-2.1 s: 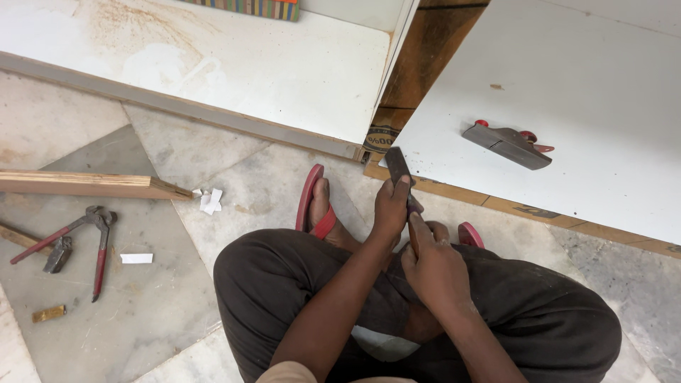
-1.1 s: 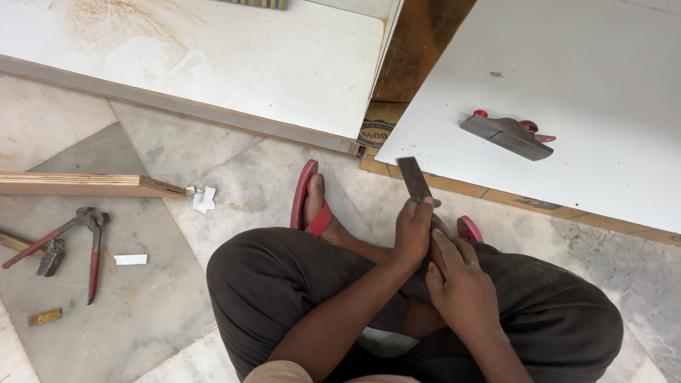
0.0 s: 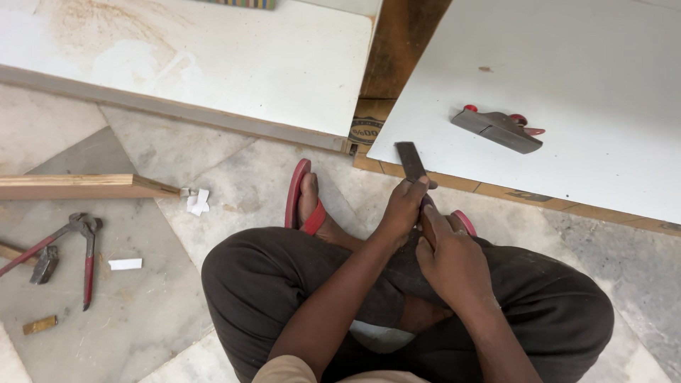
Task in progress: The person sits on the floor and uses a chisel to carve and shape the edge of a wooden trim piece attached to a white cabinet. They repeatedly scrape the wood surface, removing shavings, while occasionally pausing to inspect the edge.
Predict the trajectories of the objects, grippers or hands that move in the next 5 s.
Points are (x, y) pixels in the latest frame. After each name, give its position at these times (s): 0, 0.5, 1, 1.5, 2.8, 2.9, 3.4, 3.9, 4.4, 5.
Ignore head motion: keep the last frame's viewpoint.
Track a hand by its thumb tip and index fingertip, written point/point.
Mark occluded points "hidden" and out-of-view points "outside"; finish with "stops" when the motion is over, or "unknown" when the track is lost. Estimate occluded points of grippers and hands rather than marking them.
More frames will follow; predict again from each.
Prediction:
wooden-handled chisel: (425, 203) (426, 200) (425, 208) (450, 230) (429, 223) (428, 219) (430, 223) (428, 217) (427, 200) (442, 207)
left hand: (425, 182)/(435, 191) (424, 181)/(434, 189) (423, 180)/(433, 187) (450, 206)/(450, 217) (426, 192)/(434, 198) (425, 193)/(433, 199) (425, 192)/(434, 196) (422, 194)/(431, 198) (425, 180)/(430, 186) (440, 190)/(446, 193)
right hand: (422, 246)/(431, 210) (423, 246)/(431, 210) (421, 247)/(430, 213) (451, 277)/(460, 239) (429, 267)/(436, 229) (429, 266)/(438, 229) (430, 263)/(437, 227) (430, 267)/(435, 229) (427, 249)/(433, 216) (442, 257)/(450, 227)

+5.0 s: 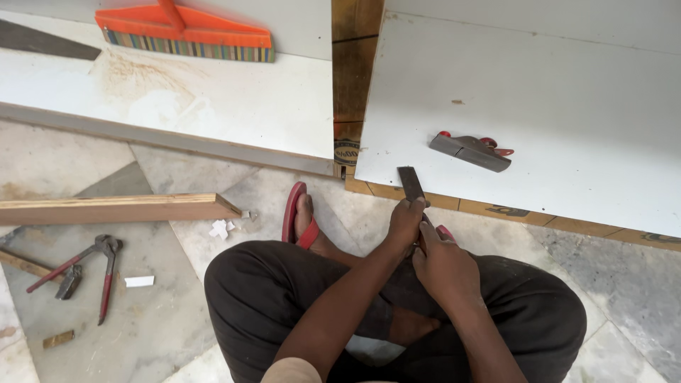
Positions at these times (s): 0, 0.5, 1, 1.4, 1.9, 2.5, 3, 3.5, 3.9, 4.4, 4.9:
wooden-handled chisel: (421, 218) (431, 221) (410, 271) (414, 236) (450, 207) (451, 208) (438, 212) (437, 203) stops
left hand: (421, 205)/(429, 210) (434, 201)/(433, 211) (381, 218)/(377, 216) (344, 207)/(349, 211) (357, 192)/(363, 202) (366, 199)/(368, 196) (386, 203)/(390, 210) (384, 197)/(392, 208) (380, 196)/(394, 207) stops
right hand: (419, 258)/(425, 231) (429, 248)/(435, 223) (422, 323)/(435, 288) (420, 247)/(427, 237) (437, 214)/(446, 210) (434, 211)/(442, 193) (423, 215)/(425, 199) (417, 210)/(419, 191) (405, 205)/(400, 187) stops

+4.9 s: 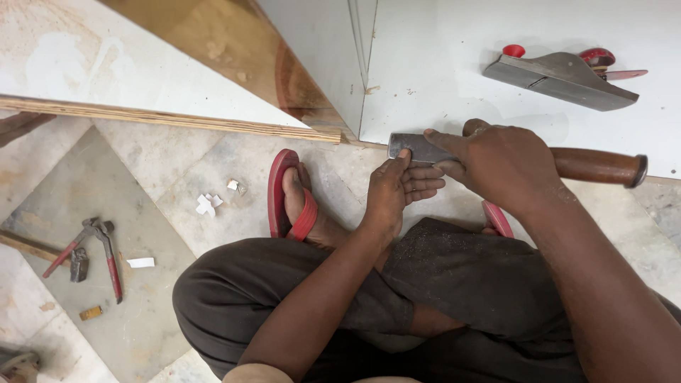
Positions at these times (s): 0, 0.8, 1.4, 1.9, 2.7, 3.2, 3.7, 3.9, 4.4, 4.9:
wooden-handled chisel: (498, 157) (498, 164) (495, 163) (487, 167) (478, 166) (481, 163) (485, 167) (489, 163) (485, 153) (486, 148)
left hand: (402, 148)/(426, 165) (404, 155)/(424, 167) (384, 170)/(381, 162) (314, 141)/(309, 138) (331, 134)/(304, 134) (314, 140)/(314, 137) (309, 136)/(310, 138) (310, 135)/(313, 137) (307, 141)/(315, 136) (315, 141)/(310, 139)
right hand: (443, 172)/(434, 136) (443, 176)/(433, 142) (439, 166)/(439, 125) (438, 170)/(438, 128) (434, 170)/(436, 128) (436, 169)/(438, 124) (440, 171)/(442, 128) (441, 171)/(445, 126) (440, 163)/(450, 119) (443, 164)/(453, 122)

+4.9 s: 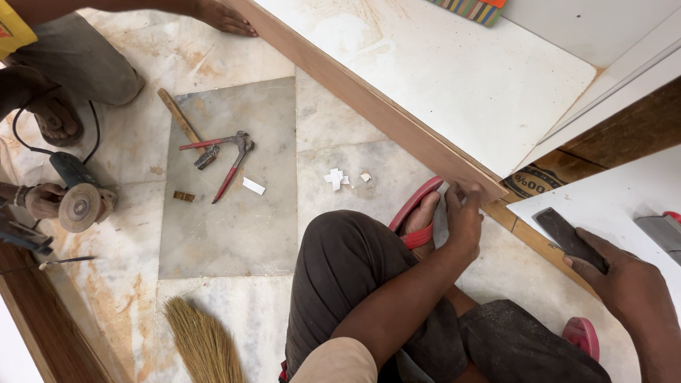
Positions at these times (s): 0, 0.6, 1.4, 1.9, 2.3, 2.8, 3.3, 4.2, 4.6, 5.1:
wooden-handled chisel: (611, 273) (613, 280) (596, 276) (597, 279) (592, 276) (592, 275) (589, 279) (590, 281) (585, 273) (585, 271)
left hand: (475, 188)/(456, 186) (481, 194)/(482, 207) (530, 227)/(533, 239) (526, 226)/(532, 233) (525, 226)/(529, 231) (523, 226)/(526, 232) stops
right hand: (566, 265)/(587, 240) (563, 269)/(570, 237) (550, 257)/(557, 227) (547, 259)/(553, 231) (547, 257)/(554, 228) (548, 255)/(553, 227) (546, 257)/(553, 230) (544, 256)/(550, 228) stops

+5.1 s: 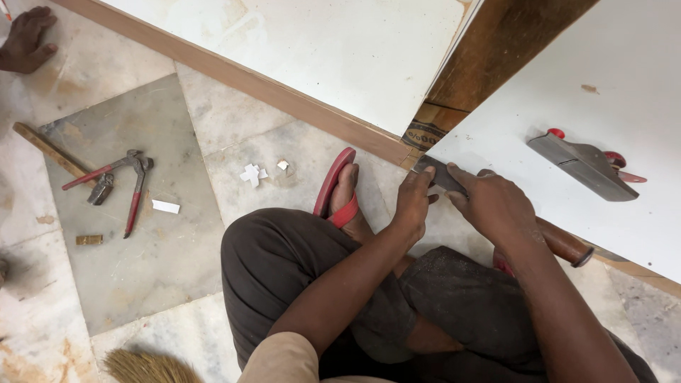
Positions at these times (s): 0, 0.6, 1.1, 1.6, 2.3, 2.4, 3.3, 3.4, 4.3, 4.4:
wooden-handled chisel: (493, 204) (494, 209) (492, 208) (494, 207) (536, 195) (536, 198) (534, 208) (534, 207) (527, 208) (526, 209)
left hand: (432, 175)/(438, 176) (433, 173)/(439, 174) (434, 172)/(440, 175) (433, 173)/(439, 176) (430, 177)/(423, 180) (427, 168)/(417, 174) (421, 152)/(416, 160) (421, 152)/(416, 161) (420, 158)/(416, 158) (421, 161)/(414, 162)
right hand: (453, 199)/(454, 169) (451, 201)/(452, 168) (452, 199)/(453, 168) (454, 201)/(454, 170) (492, 176)/(516, 149) (490, 178)/(513, 151) (487, 195)/(509, 167) (486, 195)/(508, 167) (478, 200)/(498, 171) (479, 200)/(497, 171)

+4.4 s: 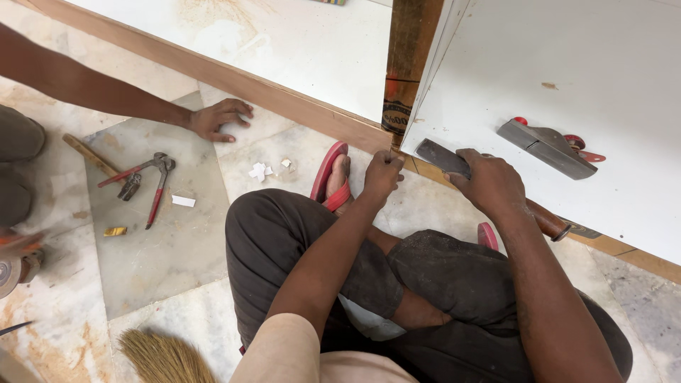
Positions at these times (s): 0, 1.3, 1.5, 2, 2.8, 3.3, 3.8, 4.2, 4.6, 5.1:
wooden-handled chisel: (486, 185) (473, 187) (472, 185) (471, 186) (477, 179) (473, 178) (496, 172) (494, 178) (493, 183) (472, 181)
left hand: (403, 157)/(398, 161) (414, 166)/(420, 172) (414, 165)/(418, 170) (414, 164)/(420, 170) (416, 163)/(422, 169) (415, 162)/(420, 169) (410, 151)/(396, 166) (399, 159)/(399, 163) (404, 185)/(400, 182) (423, 173)/(426, 181)
right hand: (447, 179)/(462, 157) (435, 182)/(443, 167) (433, 182)/(441, 167) (433, 181)/(441, 169) (438, 178)/(443, 160) (436, 177)/(441, 159) (460, 158)/(477, 142) (457, 164)/(476, 148) (454, 169)/(472, 150) (451, 160)/(466, 149)

